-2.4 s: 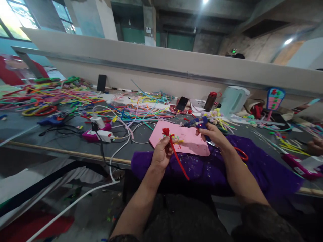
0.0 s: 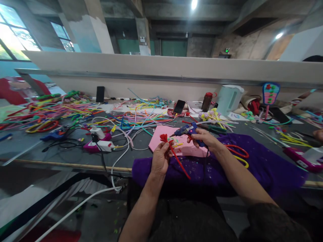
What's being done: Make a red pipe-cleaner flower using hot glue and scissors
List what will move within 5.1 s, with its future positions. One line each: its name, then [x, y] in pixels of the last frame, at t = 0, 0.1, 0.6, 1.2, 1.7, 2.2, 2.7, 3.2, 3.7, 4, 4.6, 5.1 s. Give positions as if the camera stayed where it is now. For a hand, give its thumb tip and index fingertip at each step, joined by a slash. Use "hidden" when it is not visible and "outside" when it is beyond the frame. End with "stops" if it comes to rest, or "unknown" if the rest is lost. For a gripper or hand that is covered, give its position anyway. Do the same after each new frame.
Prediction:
blue hot glue gun: [189, 130] [189, 130] [188, 129] [190, 129] [191, 128] [184, 129] [183, 135] [183, 135] [183, 137] [183, 137] [183, 127] [179, 129]
right hand: [192, 137]/[190, 136] [192, 137]/[190, 136] [193, 136]/[190, 134] [193, 135]/[191, 134] [192, 135]/[190, 134] [190, 138]/[188, 136] [187, 143]/[189, 147] [187, 145]/[190, 150] [188, 146]/[186, 145] [187, 146]/[186, 145] [185, 131]/[187, 133] [181, 131]/[184, 135]

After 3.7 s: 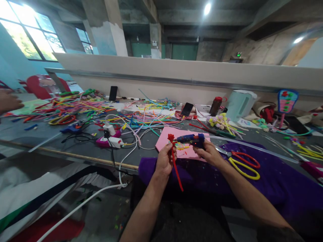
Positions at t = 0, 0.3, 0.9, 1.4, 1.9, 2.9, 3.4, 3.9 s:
blue hot glue gun: [194, 139] [194, 139] [193, 130] [188, 131] [185, 134] stops
left hand: [173, 145]/[173, 147] [173, 145]/[174, 147] [175, 145]/[177, 147] [174, 146]/[176, 147] [175, 146]/[177, 147] [175, 145]/[177, 147] [176, 146]/[179, 148] [179, 147]/[180, 150]
right hand: [195, 149]/[194, 148] [195, 149]/[194, 147] [193, 134]/[195, 136] [188, 133]/[192, 137] [187, 141]/[185, 140] [184, 143]/[184, 143] [181, 147]/[182, 147] [182, 147]/[183, 148]

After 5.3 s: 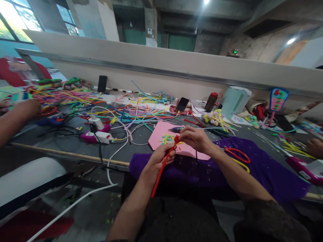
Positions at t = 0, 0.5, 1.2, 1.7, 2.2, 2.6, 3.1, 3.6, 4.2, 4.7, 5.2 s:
red pipe-cleaner flower: [171, 151] [171, 151] [171, 152] [170, 152] [166, 148] [168, 144] [172, 143] [173, 146] [172, 146] [173, 146] [171, 144]
left hand: [175, 146]/[176, 149] [175, 147]/[175, 150] [176, 147]/[176, 151] [175, 147]/[175, 150] [167, 143]/[169, 145] [168, 141]/[169, 141] [172, 143]/[169, 141] [173, 144]/[170, 143] [174, 145]/[171, 145] [174, 145]/[171, 146] [171, 143]/[169, 142]
right hand: [182, 140]/[179, 141] [183, 142]/[180, 142] [181, 142]/[179, 143] [181, 142]/[178, 143] [181, 142]/[180, 145] [170, 149]/[171, 155] [175, 146]/[175, 149] [177, 146]/[172, 138] [177, 147]/[172, 140] [177, 147]/[171, 140] [176, 146]/[174, 150]

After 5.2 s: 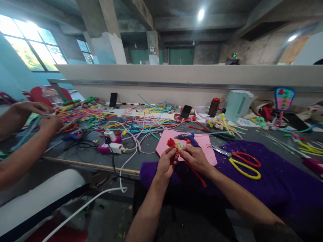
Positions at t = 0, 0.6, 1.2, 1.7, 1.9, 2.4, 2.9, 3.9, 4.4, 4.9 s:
red pipe-cleaner flower: [177, 151] [178, 152] [177, 152] [177, 152] [177, 152] [177, 153] [177, 153] [179, 156] [179, 157] [178, 154]
right hand: [182, 152]/[180, 155] [181, 154]/[181, 158] [180, 156]/[180, 160] [179, 156]/[180, 161] [179, 157]/[180, 161] [179, 157]/[180, 162] [178, 156]/[181, 162] [182, 151]/[181, 157] stops

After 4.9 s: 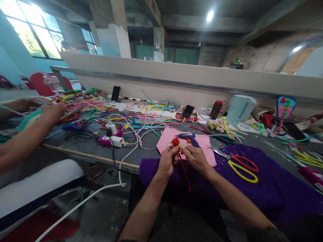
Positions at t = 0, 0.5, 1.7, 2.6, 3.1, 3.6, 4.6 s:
left hand: [178, 147]/[179, 148] [179, 147]/[181, 148] [179, 148]/[178, 150] [181, 149]/[179, 151] [184, 151]/[181, 153] stops
right hand: [184, 149]/[184, 156] [183, 150]/[183, 155] [180, 154]/[182, 159] [186, 147]/[185, 151] [188, 143]/[187, 148] stops

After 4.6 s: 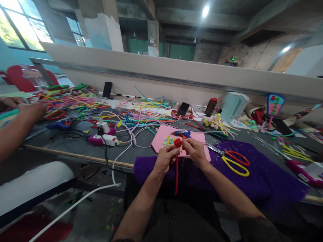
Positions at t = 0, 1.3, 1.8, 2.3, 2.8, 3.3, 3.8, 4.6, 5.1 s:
red pipe-cleaner flower: [178, 155] [175, 150] [174, 149] [173, 149] [174, 148] [175, 148] [178, 140] [168, 142] [168, 142]
left hand: [180, 149]/[178, 151] [175, 147]/[174, 148] [174, 147]/[173, 149] [174, 146]/[171, 150] [175, 147]/[175, 148] [176, 146]/[174, 148] [181, 135]/[178, 139] [168, 137]/[169, 141] [169, 138]/[167, 140]
right hand: [184, 142]/[182, 146] [176, 150]/[178, 154] [176, 151]/[177, 155] [175, 152]/[177, 156] [176, 151]/[177, 156] [177, 151]/[178, 155] [182, 142]/[183, 147] [181, 144]/[179, 144] [181, 147]/[181, 149]

